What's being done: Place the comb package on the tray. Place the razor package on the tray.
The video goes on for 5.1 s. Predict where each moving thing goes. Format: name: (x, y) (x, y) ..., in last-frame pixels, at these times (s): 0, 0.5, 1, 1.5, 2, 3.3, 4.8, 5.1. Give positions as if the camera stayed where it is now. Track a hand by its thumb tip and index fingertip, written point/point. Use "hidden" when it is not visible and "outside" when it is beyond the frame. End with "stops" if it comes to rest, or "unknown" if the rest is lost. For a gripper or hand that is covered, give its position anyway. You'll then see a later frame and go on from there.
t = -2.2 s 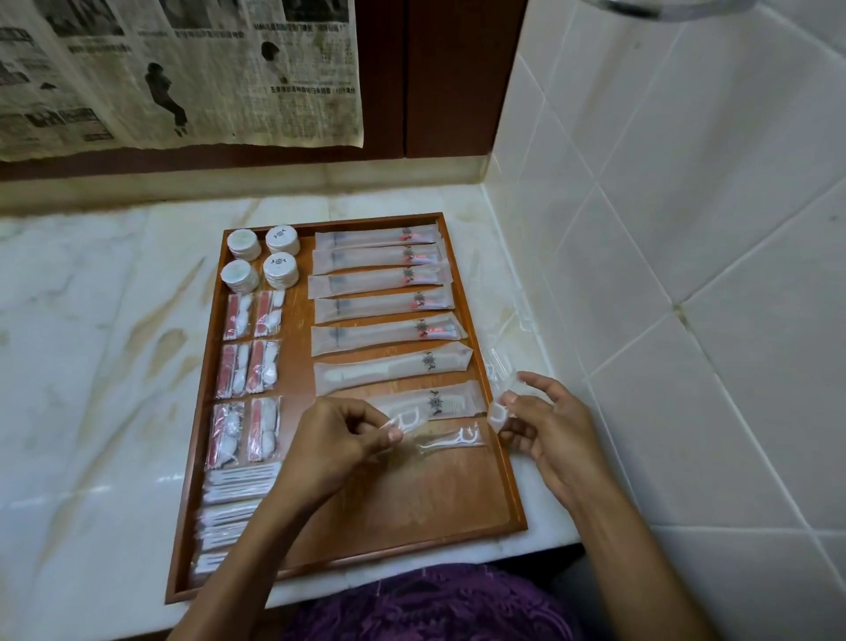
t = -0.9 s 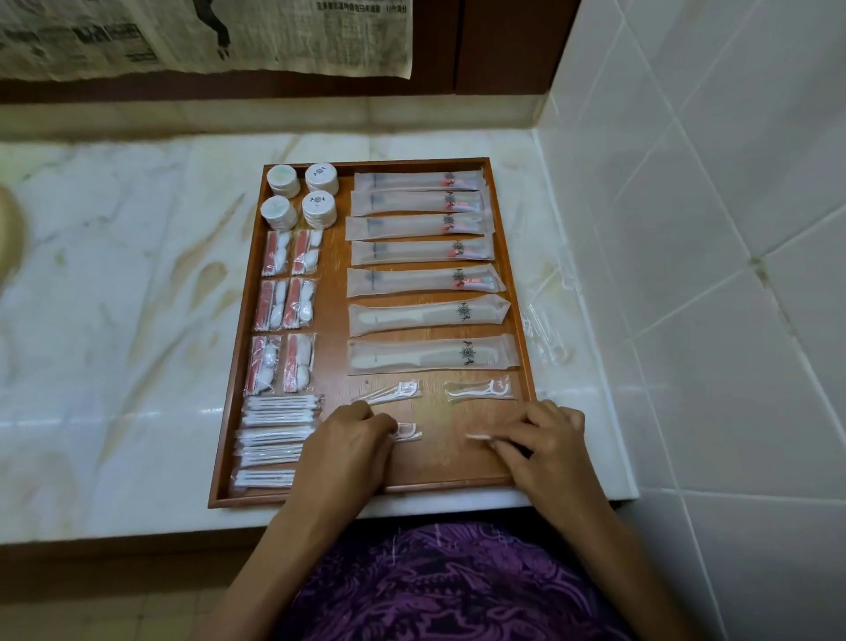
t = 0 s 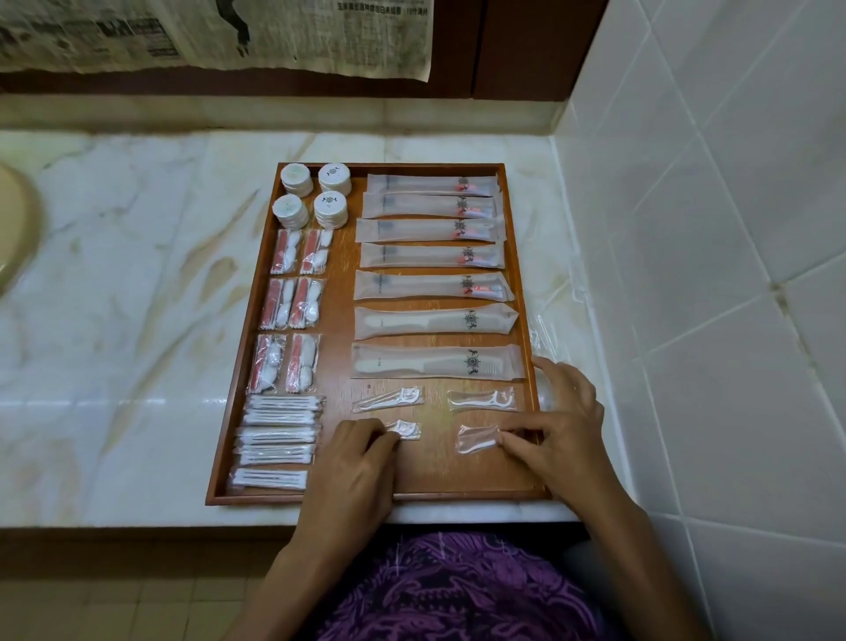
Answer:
wrapped white floss pick: (484, 437) (482, 430) (481, 425) (481, 423) stops
left hand: (383, 462)/(389, 442) (386, 457)/(391, 435) (389, 452)/(392, 435) (385, 451)/(389, 438) (380, 400)/(383, 401) (373, 401)/(381, 392) (470, 358)/(474, 356) (522, 310)/(531, 294)
right hand: (493, 436)/(497, 428) (492, 427)/(498, 416) (488, 439)/(495, 417) (490, 433)/(496, 414) (502, 398)/(498, 384) (486, 396)/(486, 386) (541, 351)/(556, 333) (575, 338)/(571, 351)

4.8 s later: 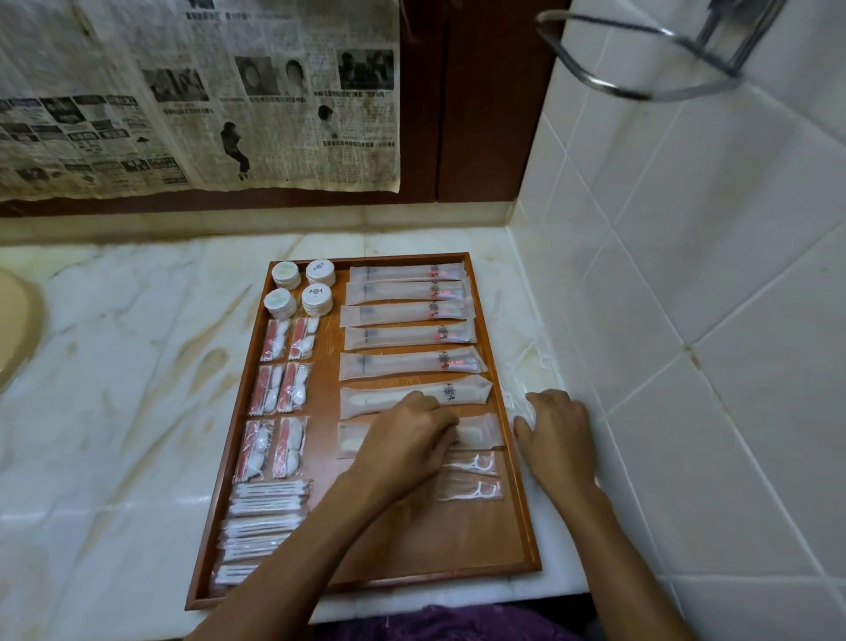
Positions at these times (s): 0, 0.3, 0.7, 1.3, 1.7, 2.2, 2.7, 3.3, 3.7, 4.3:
wrapped white floss pick: hidden hidden (525, 380) (500, 387) (418, 478) (391, 530) (386, 533) (383, 525) stops
wrapped white floss pick: hidden hidden (555, 410) (544, 430) (539, 457) (537, 460) (533, 461) (534, 460) (511, 481) (467, 524)
left hand: (451, 427)/(455, 425) (496, 378)/(503, 363) (514, 368)/(531, 358) (492, 388)/(494, 381) (403, 488)/(406, 476) (380, 538)/(380, 525) (366, 530)/(382, 530) (375, 531)/(377, 525) stops
right hand: (519, 416)/(531, 398) (547, 401)/(546, 414) (569, 422)/(565, 423) (543, 459)/(537, 470) (543, 475)/(532, 494) (549, 493)/(543, 472) (544, 488)/(540, 470) (546, 493)/(543, 475) (542, 496)/(530, 494) (487, 504)/(484, 497)

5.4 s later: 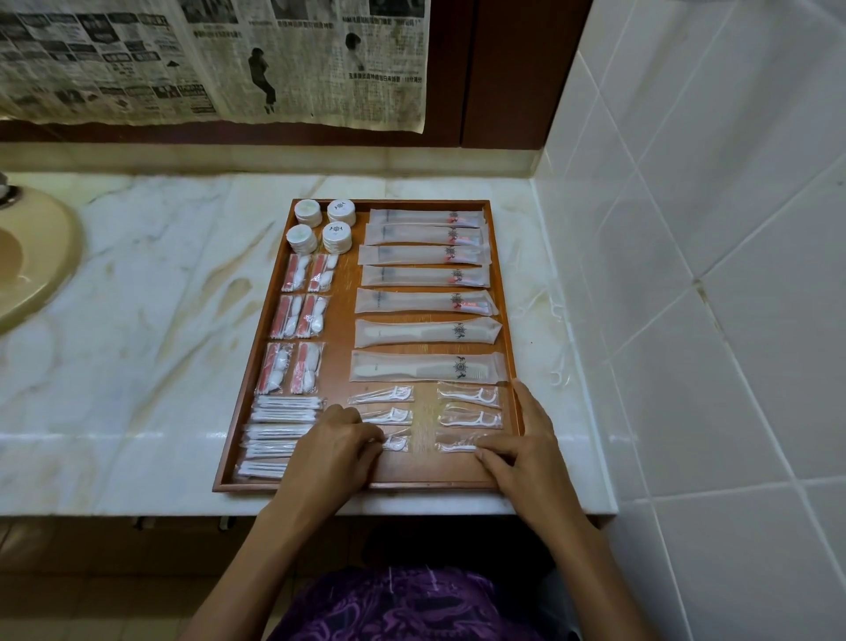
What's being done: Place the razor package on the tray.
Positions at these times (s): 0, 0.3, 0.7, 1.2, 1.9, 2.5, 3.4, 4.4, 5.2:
wrapped white floss pick: hidden hidden hidden hidden hidden (531, 315) (421, 357) (346, 421) (380, 412)
wrapped white floss pick: hidden hidden hidden hidden hidden (550, 365) (524, 366) (489, 394) (483, 429)
left hand: (379, 441)/(384, 437) (377, 439)/(383, 435) (378, 436)/(384, 432) (379, 438)/(383, 435) (492, 320)/(495, 305) (533, 294)/(522, 298) (407, 381)/(414, 380) (344, 407)/(345, 416) (366, 424)/(376, 409)
right hand: (475, 449)/(468, 443) (476, 448)/(467, 442) (475, 449)/(468, 440) (474, 448)/(467, 441) (543, 380)/(549, 363) (535, 404)/(540, 399) (508, 384)/(526, 367) (486, 398)/(483, 408) (500, 417)/(484, 423)

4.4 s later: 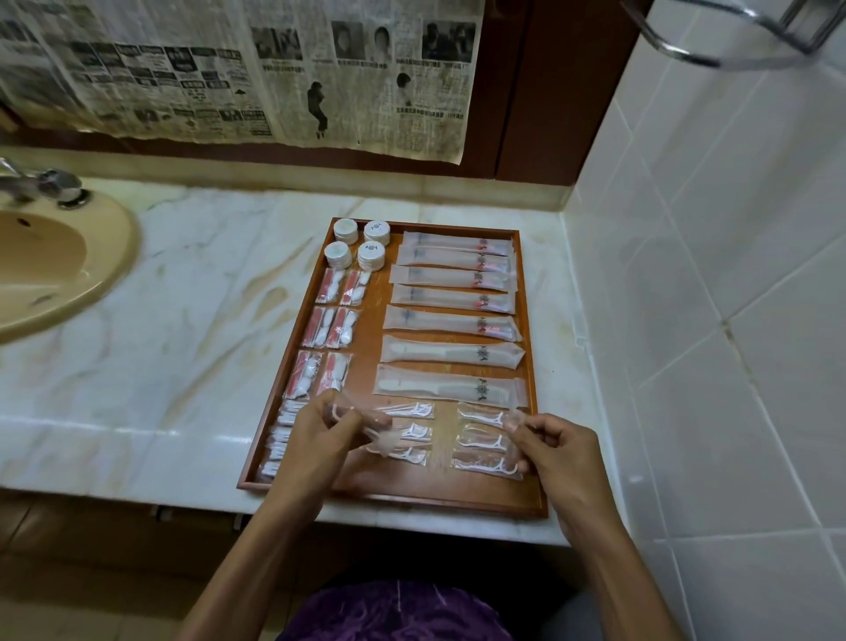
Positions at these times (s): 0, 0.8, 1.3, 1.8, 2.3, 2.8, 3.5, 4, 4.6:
wrapped white floss pick: (370, 430) (402, 424) (412, 467) (409, 482) stops
wrapped white floss pick: (510, 416) (500, 451) (481, 457) (476, 486) stops
left hand: (369, 416)/(370, 424) (388, 435)/(399, 421) (410, 459)/(414, 463) (413, 466)/(412, 461) (408, 473)/(408, 467) stops
right hand: (507, 420)/(503, 430) (520, 440)/(503, 445) (502, 458)/(498, 478) (502, 482)/(499, 488) (496, 472)/(486, 472) (497, 471)/(488, 469) (491, 472)/(488, 467) (491, 472)/(487, 466) (499, 466)/(489, 464)

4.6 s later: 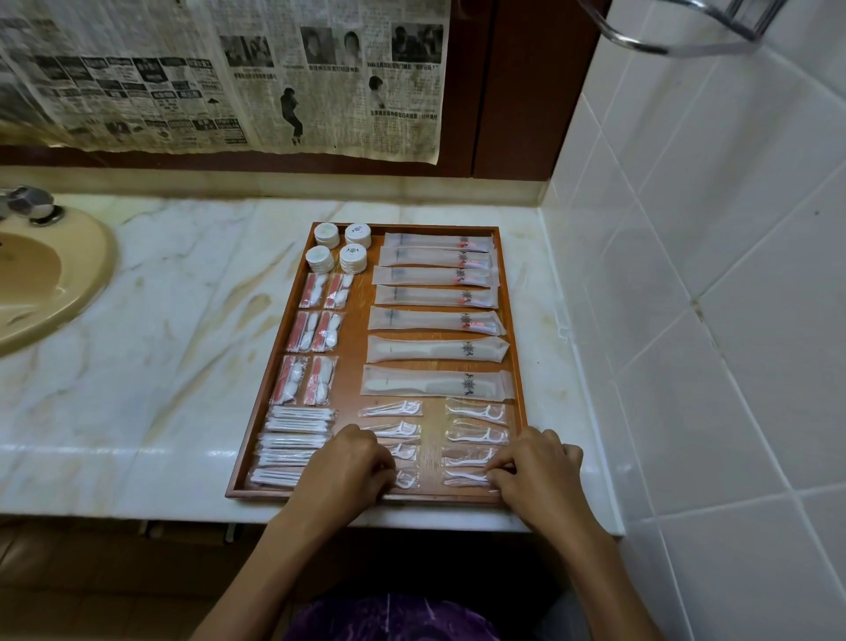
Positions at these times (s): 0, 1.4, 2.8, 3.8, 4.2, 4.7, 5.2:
left hand: (396, 466)/(397, 469) (407, 349)/(402, 360) (395, 369)/(392, 368) (390, 393)/(401, 393) (391, 391)/(396, 385) (386, 419)/(389, 418) (387, 408)/(393, 405)
right hand: (488, 458)/(479, 458) (474, 337)/(472, 334) (484, 359)/(484, 360) (483, 392)/(480, 387) (485, 394)/(482, 388) (480, 421)/(478, 416) (480, 415)/(477, 409)

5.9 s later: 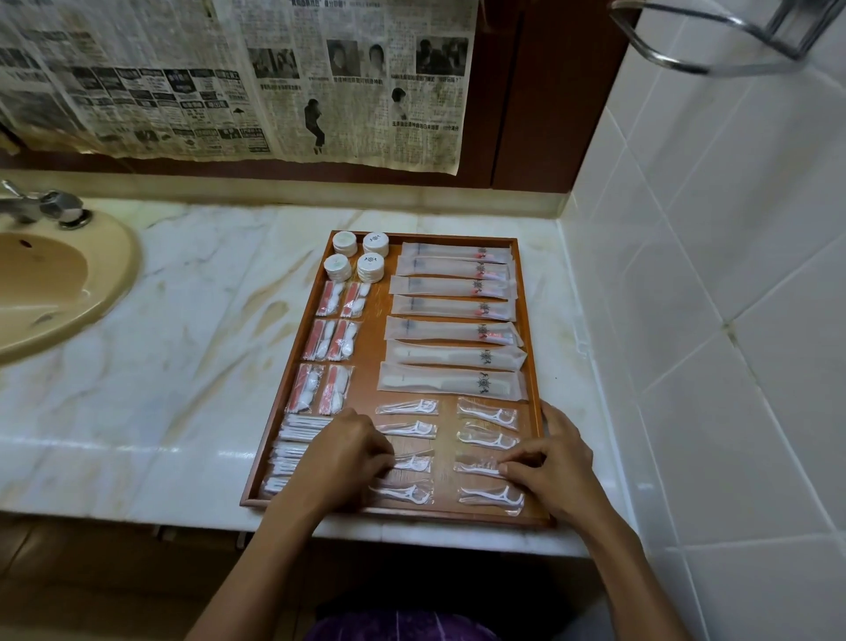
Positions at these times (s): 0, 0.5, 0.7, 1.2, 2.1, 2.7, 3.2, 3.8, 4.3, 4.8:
wrapped white floss pick: hidden hidden hidden hidden hidden (547, 289) (540, 287) (438, 361) (391, 461) (404, 498)
wrapped white floss pick: hidden hidden hidden hidden hidden (560, 345) (566, 366) (507, 376) (471, 486) (480, 507)
left hand: (394, 454)/(396, 458) (404, 452)/(402, 448) (406, 485)/(403, 478) (402, 473)/(404, 468) (502, 319)/(504, 322) (534, 281)/(550, 284) (543, 284)/(546, 286) (442, 371)/(432, 360) (375, 460)/(377, 466) (406, 481)/(403, 483)
right hand: (493, 465)/(496, 463) (493, 486)/(497, 472) (492, 498)/(495, 483) (493, 485)/(495, 473) (557, 351)/(563, 330) (550, 381)/(562, 354) (566, 360)/(566, 366) (522, 392)/(514, 377) (494, 476)/(484, 483) (498, 500)/(488, 498)

